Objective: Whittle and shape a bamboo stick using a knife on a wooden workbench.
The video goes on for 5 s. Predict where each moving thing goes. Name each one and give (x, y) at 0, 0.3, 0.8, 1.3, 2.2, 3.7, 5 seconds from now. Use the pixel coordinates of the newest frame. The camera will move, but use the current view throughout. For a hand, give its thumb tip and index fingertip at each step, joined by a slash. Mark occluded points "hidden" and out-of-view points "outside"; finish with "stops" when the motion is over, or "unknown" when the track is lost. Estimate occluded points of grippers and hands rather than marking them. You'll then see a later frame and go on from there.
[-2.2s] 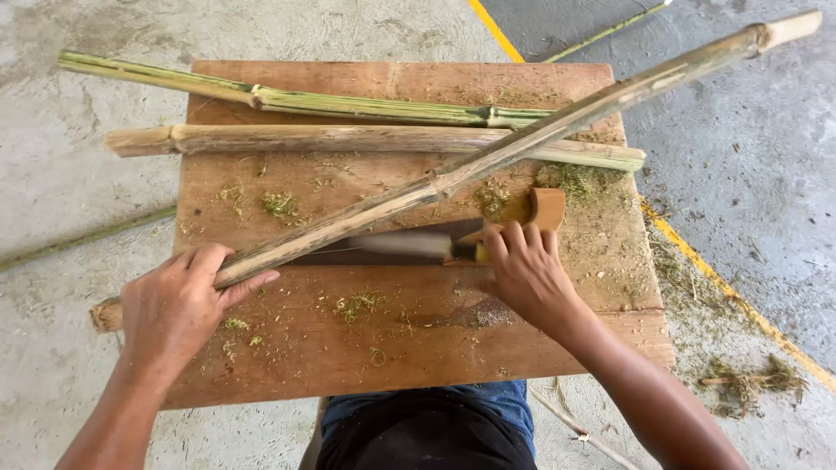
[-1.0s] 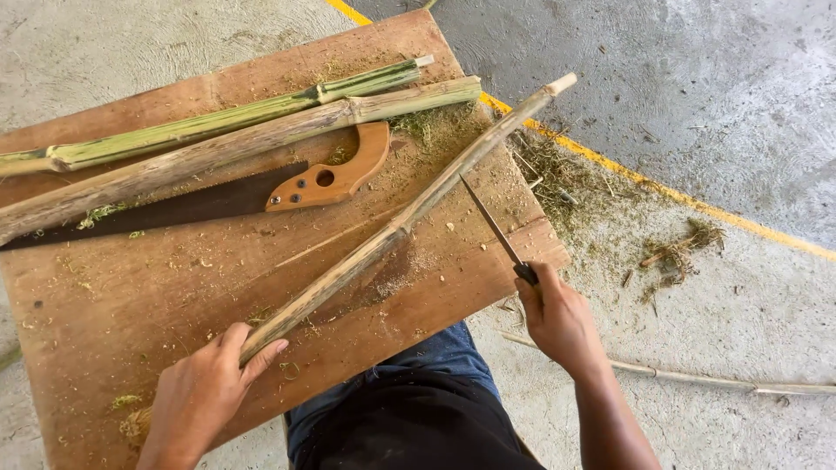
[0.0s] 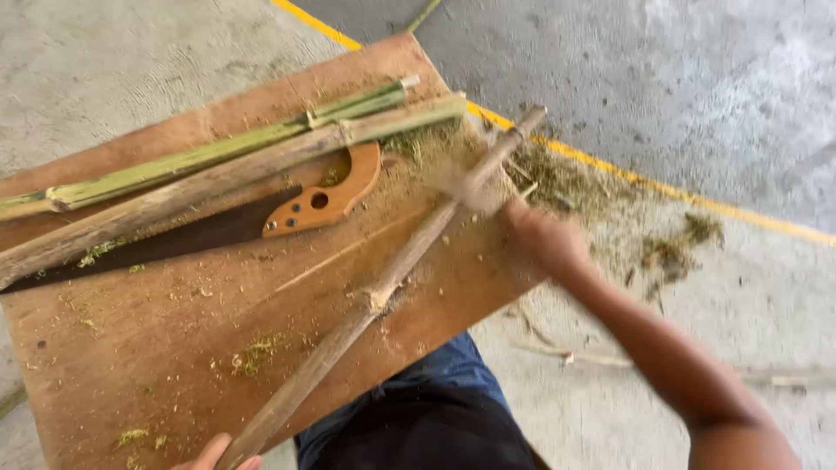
slim tan bamboo stick: (374, 300) (373, 304) (388, 322) (391, 319) (381, 310) (359, 324) (362, 323)
knife with black and yellow handle: (481, 198) (536, 160) (504, 228) (471, 248) (541, 194) (513, 179) (513, 148)
left hand: (253, 449)/(233, 431) (266, 444)/(254, 419) (344, 385)/(321, 372) (345, 385)/(325, 365) (339, 371)/(312, 365) (306, 390)/(286, 376) (315, 389)/(290, 375)
right hand: (519, 214)/(532, 202) (545, 188)/(566, 193) (532, 258)/(540, 246) (498, 273)/(513, 266) (551, 225)/(569, 224) (530, 204)/(545, 205) (512, 228)/(532, 236)

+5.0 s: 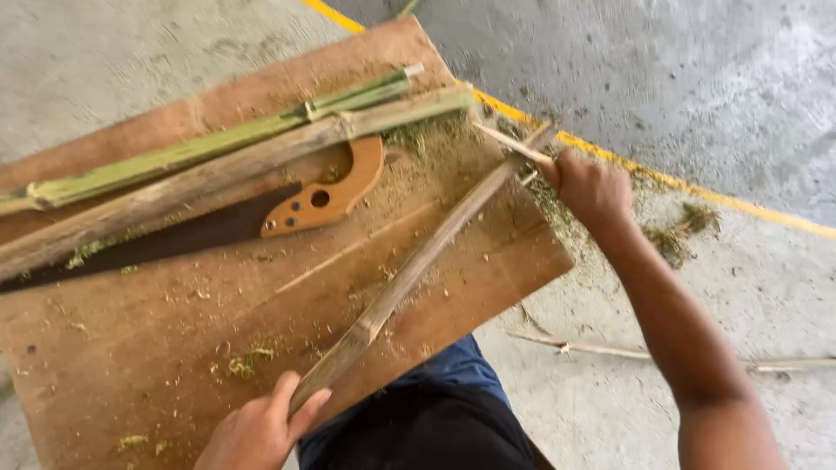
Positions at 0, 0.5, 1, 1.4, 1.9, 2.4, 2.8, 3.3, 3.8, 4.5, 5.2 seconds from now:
slim tan bamboo stick: (367, 328) (374, 335) (379, 340) (379, 343) (389, 334) (394, 330) (394, 328) (396, 329) (395, 321) (392, 318) (397, 326)
knife with black and yellow handle: (526, 153) (506, 197) (535, 172) (592, 161) (523, 205) (469, 253) (553, 173) (479, 235) (513, 181) (544, 151) (488, 237)
left hand: (319, 396)/(292, 380) (325, 401)/(306, 399) (335, 401)/(312, 390) (322, 419)/(298, 394) (338, 392)/(310, 373) (346, 395)/(320, 382) (347, 396)/(320, 383) (343, 394)/(319, 376) stops
right hand: (522, 234)/(541, 243) (536, 216)/(553, 222) (510, 247)/(533, 249) (599, 167)/(624, 190) (544, 219)/(565, 235) (490, 259)/(515, 268) (513, 270)/(532, 277) (529, 238)/(537, 250) (550, 203)/(563, 216) (547, 233)/(545, 214) (528, 232)/(539, 241)

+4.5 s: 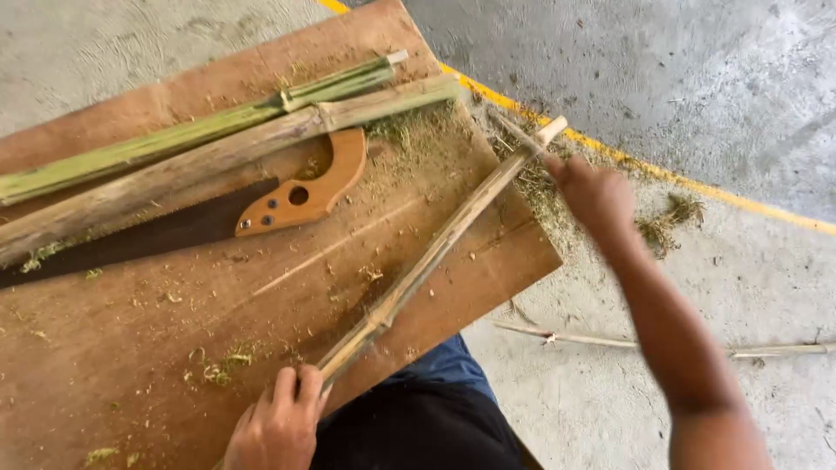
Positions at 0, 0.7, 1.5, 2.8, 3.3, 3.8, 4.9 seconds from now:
knife with black and yellow handle: (532, 146) (475, 234) (585, 155) (516, 168) (447, 265) (534, 154) (521, 169)
left hand: (327, 402)/(306, 375) (326, 398)/(305, 378) (348, 386)/(322, 375) (357, 386)/(324, 384) (354, 385)/(324, 382) (351, 383)/(321, 381) (351, 374)/(315, 381)
right hand: (534, 230)/(533, 210) (515, 229)/(526, 238) (594, 175)/(602, 202) (541, 195)/(559, 214) (487, 276)/(501, 280) (547, 194)/(564, 209) (507, 239)/(523, 235)

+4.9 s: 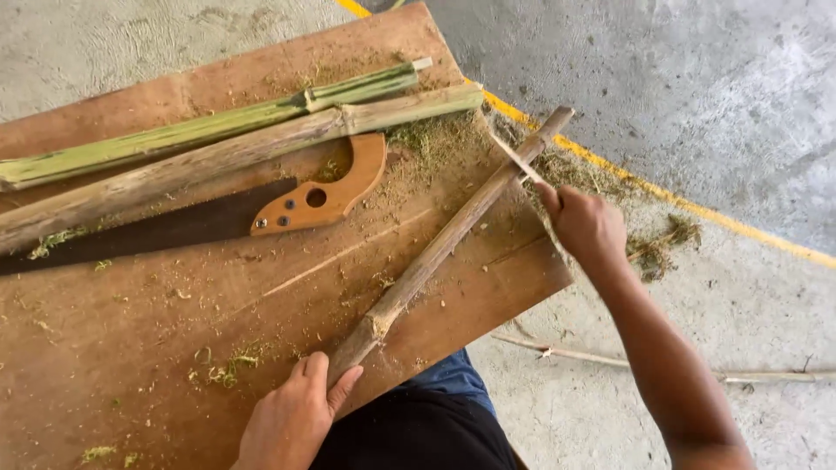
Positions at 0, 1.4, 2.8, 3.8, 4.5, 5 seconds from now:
slim tan bamboo stick: (378, 322) (374, 313) (377, 324) (387, 323) (387, 321) (382, 340)
knife with black and yellow handle: (525, 167) (500, 181) (522, 149) (450, 251) (511, 177) (454, 273)
left hand: (355, 373)/(317, 380) (354, 365)/(321, 374) (363, 374)/(329, 385) (368, 372)/(333, 364) (367, 376)/(329, 372) (361, 381)/(327, 374)
right hand: (510, 237)/(525, 234) (514, 242)/(528, 240) (525, 187)/(548, 198) (487, 257)/(497, 261) (521, 229)/(535, 226) (521, 241)/(539, 254)

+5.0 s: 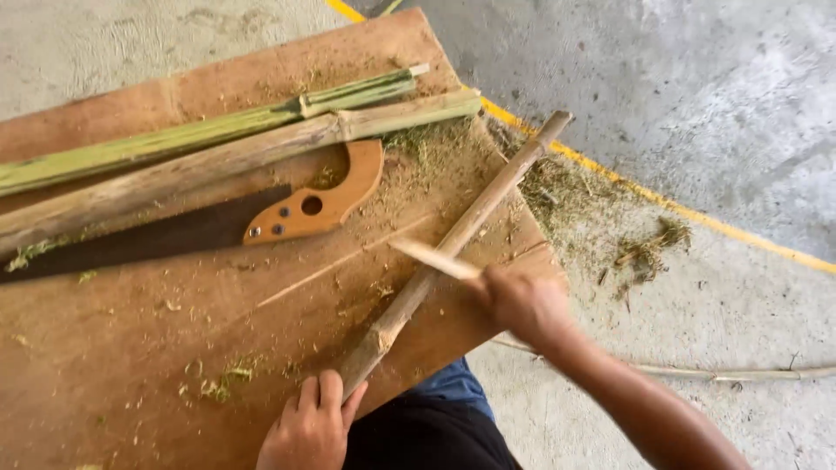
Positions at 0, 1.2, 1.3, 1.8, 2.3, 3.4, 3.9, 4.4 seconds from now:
slim tan bamboo stick: (381, 337) (387, 323) (386, 325) (396, 315) (395, 321) (393, 317) (392, 314) (386, 319)
knife with black and yellow handle: (453, 266) (539, 139) (467, 217) (553, 115) (479, 228) (546, 130) (537, 155) (465, 241)
left hand: (359, 379)/(323, 373) (365, 372)/(328, 367) (364, 374)/(328, 367) (362, 378)/(334, 359) (364, 377)/(337, 367) (365, 370)/(330, 368) (364, 368)/(330, 370) (359, 369)/(326, 374)
right hand: (523, 234)/(541, 248) (548, 159)/(569, 179) (521, 215)/(534, 216) (559, 175)/(574, 188) (511, 246)/(520, 251) (560, 157)/(573, 183) (548, 184)/(561, 207) (518, 220)/(532, 228)

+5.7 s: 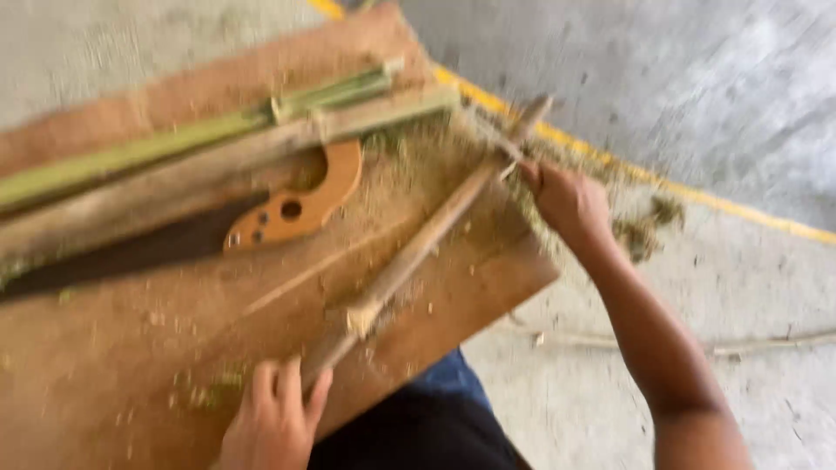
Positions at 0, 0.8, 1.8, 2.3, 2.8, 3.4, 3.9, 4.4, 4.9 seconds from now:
slim tan bamboo stick: (362, 317) (365, 330) (368, 337) (364, 343) (370, 344) (367, 346) (369, 352) (347, 344) (356, 338)
knife with black and yellow handle: (509, 149) (464, 232) (441, 274) (511, 160) (467, 231) (447, 266) (463, 245) (510, 166) (456, 241)
left hand: (335, 374)/(306, 370) (351, 374)/(316, 380) (348, 380)/(314, 389) (348, 388)/(312, 400) (350, 381)/(314, 387) (348, 390)/(312, 396) (347, 393)/(313, 396) (326, 384)/(299, 365) (341, 378)/(317, 363)
right hand: (524, 177)/(546, 205) (485, 247)/(503, 243) (504, 250)/(518, 263) (531, 185)/(549, 209) (506, 242)/(515, 216) (472, 278)/(502, 276) (541, 228)/(545, 227) (523, 186)/(540, 208) (483, 263)/(505, 272)

